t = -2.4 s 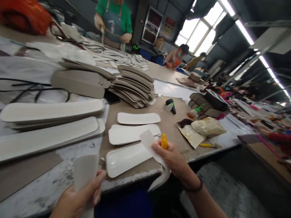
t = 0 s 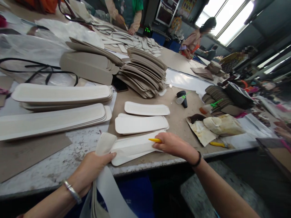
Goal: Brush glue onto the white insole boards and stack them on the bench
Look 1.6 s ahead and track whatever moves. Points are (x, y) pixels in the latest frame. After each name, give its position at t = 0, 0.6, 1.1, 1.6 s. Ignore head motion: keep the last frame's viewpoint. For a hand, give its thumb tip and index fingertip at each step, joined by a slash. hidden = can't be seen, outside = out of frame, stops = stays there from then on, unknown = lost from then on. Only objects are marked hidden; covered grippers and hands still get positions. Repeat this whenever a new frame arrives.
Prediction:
yellow-handled glue brush: (159, 142) (168, 137) (174, 139) (173, 140)
right hand: (153, 145)/(156, 147) (163, 138)/(164, 138) (164, 136)/(166, 137) (169, 138)/(167, 138)

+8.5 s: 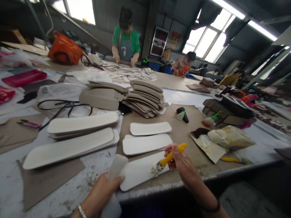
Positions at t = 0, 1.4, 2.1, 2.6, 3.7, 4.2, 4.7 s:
yellow-handled glue brush: (169, 158) (183, 172) (161, 190) (159, 181) (170, 179) (119, 194) (133, 197)
bundle of thin white strips: hidden (109, 192) (110, 192) (109, 194) (100, 191) (96, 198) (96, 207)
right hand: (173, 146)/(166, 152) (178, 167)/(178, 167) (160, 184)/(155, 182) (154, 180)/(151, 181) (165, 171)/(162, 176) outside/(109, 209) (126, 201)/(123, 206)

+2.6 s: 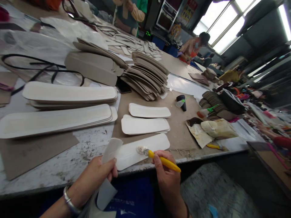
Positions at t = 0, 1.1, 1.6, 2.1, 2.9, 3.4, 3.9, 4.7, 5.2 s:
yellow-handled glue brush: (159, 159) (172, 158) (119, 168) (132, 170) (138, 168) (143, 143) (137, 143) (136, 145) (167, 142)
bundle of thin white strips: (108, 167) (99, 164) (97, 172) (96, 180) (101, 174) (103, 169) (106, 164) (106, 163) (101, 162)
thin white strip: hidden hidden hidden (125, 185) (132, 184) (148, 156) (144, 154) (143, 157) (138, 152)
left hand: (119, 158)/(115, 177) (115, 156)/(111, 167) (119, 151)/(116, 158) (114, 154)/(115, 161) (117, 156)/(112, 165) (119, 158)/(115, 168) (122, 157)/(115, 166) (125, 154)/(113, 168) (119, 156)/(102, 179)
right hand: (154, 157)/(151, 158) (169, 151)/(163, 155) (104, 188)/(109, 180) (125, 173)/(122, 177) (124, 177)/(135, 180) (135, 150)/(144, 152) (134, 150)/(141, 152) (135, 152)/(139, 156) (161, 146)/(164, 150)

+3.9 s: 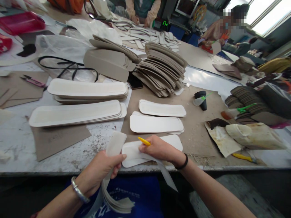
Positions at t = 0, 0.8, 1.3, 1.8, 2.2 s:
yellow-handled glue brush: (145, 142) (144, 145) (179, 145) stops
thin white strip: (152, 156) (151, 159) (146, 153) stops
left hand: (129, 156)/(121, 164) (132, 154)/(119, 165) (125, 154)/(108, 174) (125, 158)/(110, 178) (124, 155)/(107, 176)
right hand: (141, 150)/(149, 153) (142, 151)/(146, 157) (172, 149)/(176, 154) (176, 144)/(176, 146) (174, 144)/(175, 145)

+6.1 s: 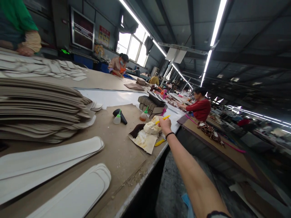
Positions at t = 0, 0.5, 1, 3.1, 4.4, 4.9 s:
yellow-handled glue brush: (162, 120) (155, 122) (132, 151) outside hidden (88, 191)
right hand: (158, 117)/(159, 118) (153, 123)/(153, 122) (126, 147)/(127, 149) unknown

